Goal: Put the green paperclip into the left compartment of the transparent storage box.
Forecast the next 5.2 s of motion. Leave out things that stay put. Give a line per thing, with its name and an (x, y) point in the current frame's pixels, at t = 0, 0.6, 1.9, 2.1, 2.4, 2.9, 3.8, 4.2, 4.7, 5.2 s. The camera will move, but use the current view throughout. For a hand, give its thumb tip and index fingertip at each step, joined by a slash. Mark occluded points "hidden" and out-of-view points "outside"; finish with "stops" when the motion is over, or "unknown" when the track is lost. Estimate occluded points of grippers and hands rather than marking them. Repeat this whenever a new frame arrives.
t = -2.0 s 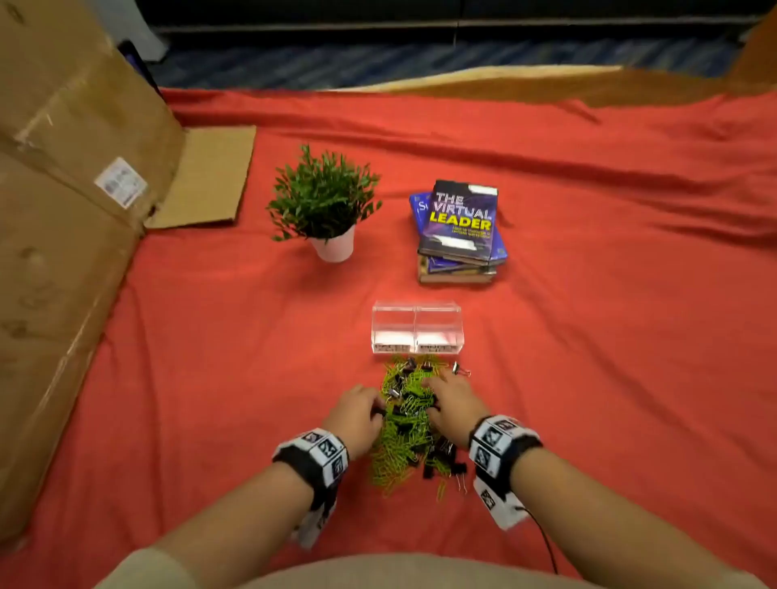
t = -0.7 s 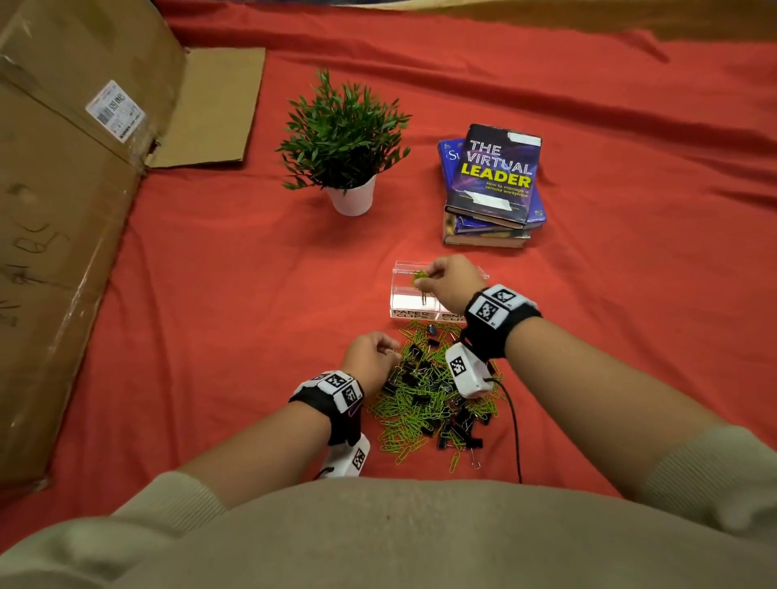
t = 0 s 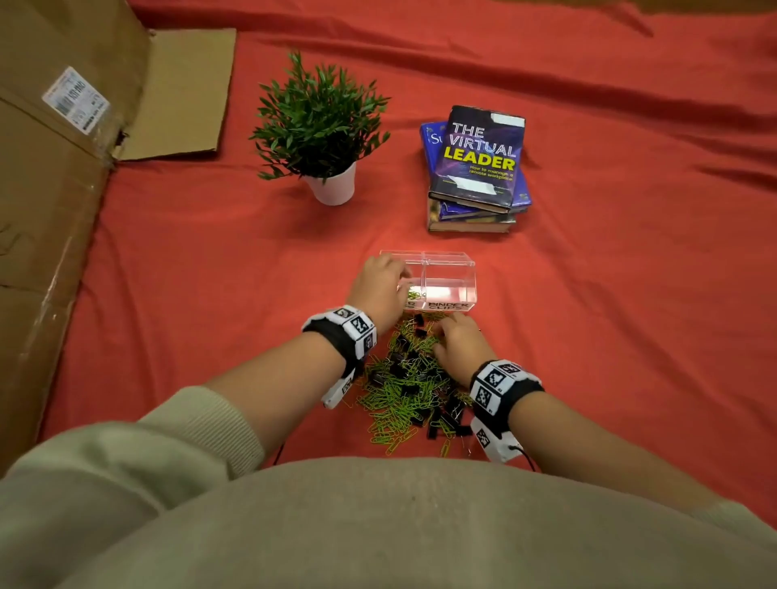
bunch of green paperclips: hidden hidden (416, 273) (401, 285) hidden hidden hidden hidden hidden hidden
left hand: (407, 285)/(409, 275) (406, 356)/(409, 350) (389, 341)/(394, 331) (389, 344)/(392, 333) (384, 337)/(380, 329) (391, 283)/(390, 284) (405, 339)/(408, 304) (395, 343)/(404, 326) (404, 349)/(406, 319) (391, 341)/(393, 333)
right hand: (437, 344)/(435, 330) (434, 347)/(436, 338) (419, 277)/(420, 276) (403, 274)/(400, 274) (410, 304)/(400, 303) (442, 349)/(440, 350) (449, 341)/(444, 329) (449, 343)/(434, 305) (432, 345)/(419, 313) (422, 328)/(424, 328)

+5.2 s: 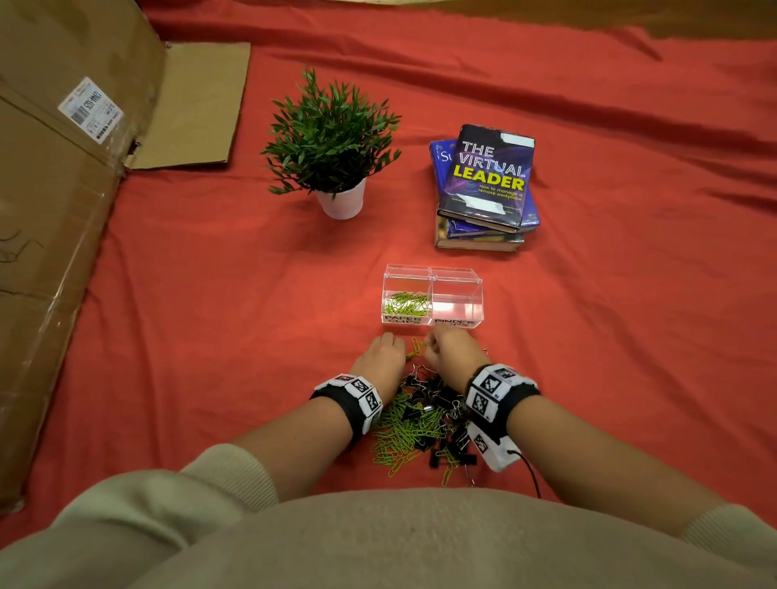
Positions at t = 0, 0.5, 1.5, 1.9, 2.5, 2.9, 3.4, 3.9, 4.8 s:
bunch of green paperclips: (421, 347) (409, 299) hidden hidden hidden hidden hidden hidden hidden
bunch of green paperclips: hidden hidden hidden hidden hidden (405, 394) (408, 294) hidden hidden
left hand: (396, 358)/(398, 350) (390, 324)/(395, 320) (387, 403)/(383, 387) (381, 366)/(377, 361) (383, 417)/(377, 396) (380, 406)/(375, 395) (373, 400)/(374, 393) (392, 306)/(397, 302) (386, 380)/(392, 350)
right hand: (428, 347)/(430, 347) (421, 301)/(416, 301) (403, 371)/(400, 376) (437, 378)/(425, 380) (394, 420)/(394, 395) (411, 401)/(400, 392) (412, 302)/(412, 295) (420, 328)/(413, 326) (412, 377)/(408, 368)

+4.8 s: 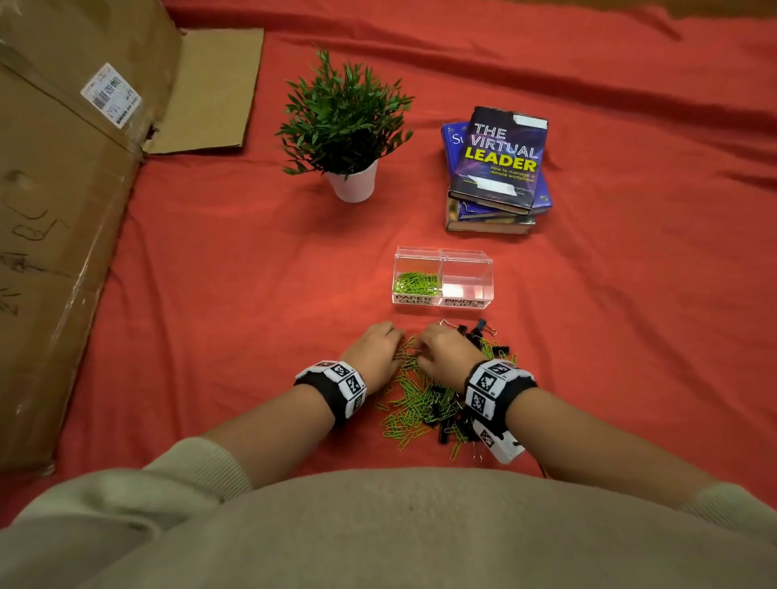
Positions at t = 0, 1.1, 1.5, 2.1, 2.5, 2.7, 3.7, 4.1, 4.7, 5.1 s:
bunch of green paperclips: (413, 350) (428, 307) (417, 276) hidden hidden hidden hidden hidden hidden hidden
bunch of green paperclips: hidden hidden (403, 336) (424, 279) hidden hidden hidden hidden hidden hidden
bunch of green paperclips: hidden hidden hidden hidden hidden (404, 383) (414, 264) hidden hidden hidden
left hand: (396, 358)/(403, 330) (390, 355)/(397, 347) (398, 334)/(401, 331) (417, 287)/(422, 268) (388, 390)/(388, 371) (384, 384)/(386, 369) (382, 369)/(392, 359) (388, 350)/(391, 347) (413, 287)/(416, 273) (368, 380)/(357, 365)
right hand: (422, 355)/(418, 347) (424, 298)/(425, 304) (425, 271)/(420, 274) (405, 384)/(413, 347) (408, 393)/(408, 374) (411, 390)/(408, 377) (420, 268)/(417, 266) (415, 324)/(413, 320) (418, 380)/(411, 371) (414, 385)/(411, 373)

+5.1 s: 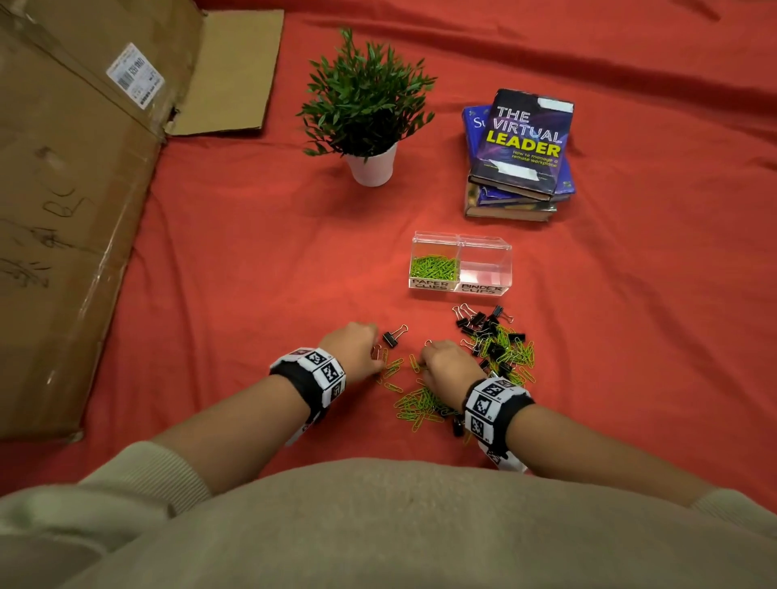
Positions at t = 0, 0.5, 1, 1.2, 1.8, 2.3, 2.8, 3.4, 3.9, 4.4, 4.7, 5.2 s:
black binder clip: (375, 352) (374, 327) (367, 331) stops
bunch of green paperclips: hidden hidden hidden hidden (417, 348) (428, 257) hidden hidden hidden hidden hidden hidden
bunch of green paperclips: hidden hidden hidden hidden hidden hidden hidden hidden hidden (417, 398) (431, 322) (438, 265)
left hand: (383, 362)/(373, 347) (369, 347)/(368, 335) (373, 367)/(377, 357) (368, 366)/(371, 364) (370, 369)/(372, 359) (379, 343)/(380, 341) (425, 261)/(428, 255) (408, 374)/(395, 353) (397, 365)/(397, 358) (396, 385)/(393, 382) (391, 388)/(393, 382) (391, 381)/(392, 379)
right hand: (429, 368)/(426, 357) (432, 358)/(428, 350) (403, 409)/(409, 366) (411, 406)/(410, 386) (420, 356)/(421, 354) (433, 263)/(432, 257) (444, 358)/(437, 358) (440, 382)/(437, 374) (421, 416)/(420, 388) (429, 401)/(416, 396) (435, 329)/(432, 323) (436, 268)/(433, 261)

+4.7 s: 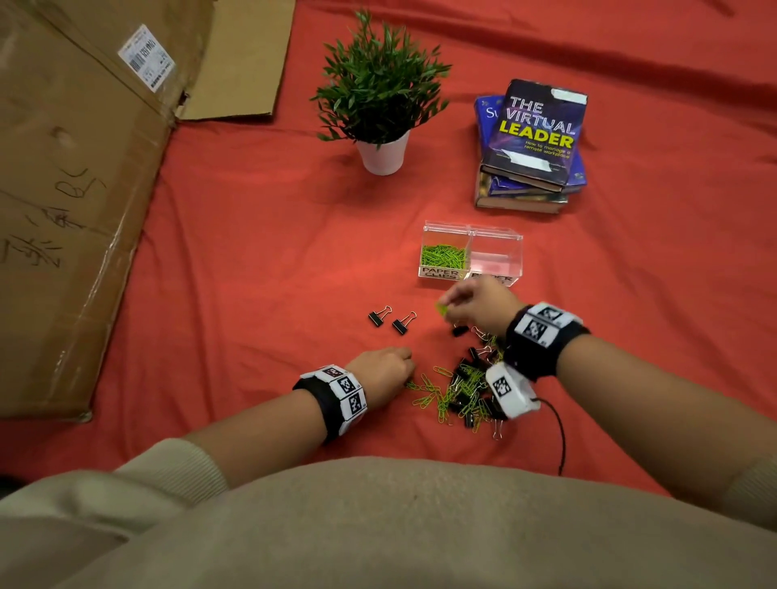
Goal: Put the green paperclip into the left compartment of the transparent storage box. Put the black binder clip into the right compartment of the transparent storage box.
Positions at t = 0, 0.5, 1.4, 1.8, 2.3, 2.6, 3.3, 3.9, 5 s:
bunch of green paperclips: (442, 310) (449, 253) hidden hidden hidden hidden hidden hidden hidden
bunch of green paperclips: hidden hidden hidden (447, 318) (447, 251) hidden hidden hidden hidden
bunch of green paperclips: hidden hidden hidden hidden hidden hidden (431, 319) (458, 249) hidden
left hand: (400, 375)/(401, 369) (400, 368)/(401, 366) (409, 378)/(411, 374) (410, 383)/(407, 381) (405, 383)/(406, 382) (413, 381)/(413, 377) (424, 324)/(425, 321) (452, 257)/(453, 249) (421, 337)/(444, 325)
right hand: (446, 317)/(443, 311) (447, 256)/(444, 249) (437, 396)/(429, 389) (452, 323)/(447, 319) (451, 258)/(446, 248) (443, 375)/(441, 372) (447, 385)/(440, 386) (480, 253)/(481, 249) (495, 367)/(496, 358)

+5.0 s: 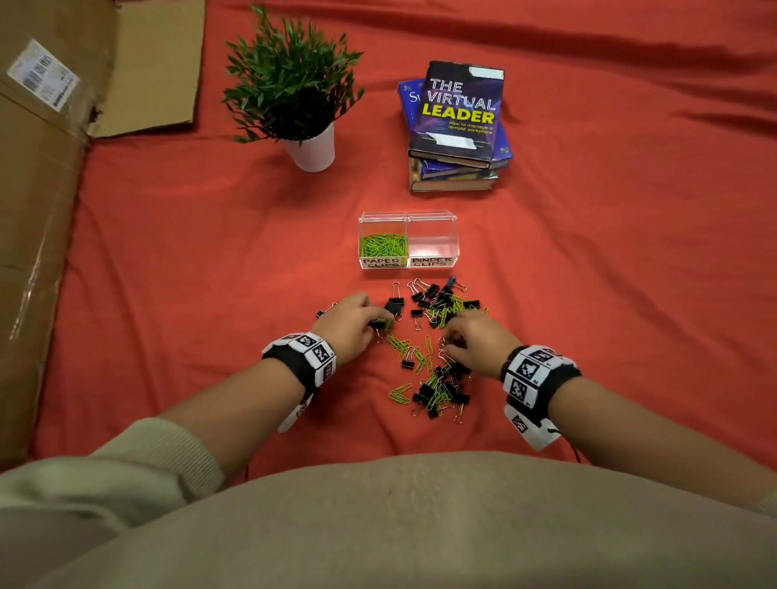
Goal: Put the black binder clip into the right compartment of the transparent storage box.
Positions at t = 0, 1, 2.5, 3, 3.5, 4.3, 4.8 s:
bunch of green paperclips: hidden hidden hidden hidden (403, 318) (400, 266) (397, 231)
left hand: (369, 329)/(390, 314) (377, 313)/(369, 313) (358, 316)/(370, 325) (371, 303)/(372, 314) (380, 319)/(374, 314) (374, 317)/(375, 324) (387, 343)/(389, 336)
right hand: (443, 347)/(444, 338) (413, 350)/(407, 347) (432, 303)/(437, 308) (413, 329)/(415, 318) (404, 308)/(399, 318) (395, 329)/(395, 326) (387, 243)/(388, 243)

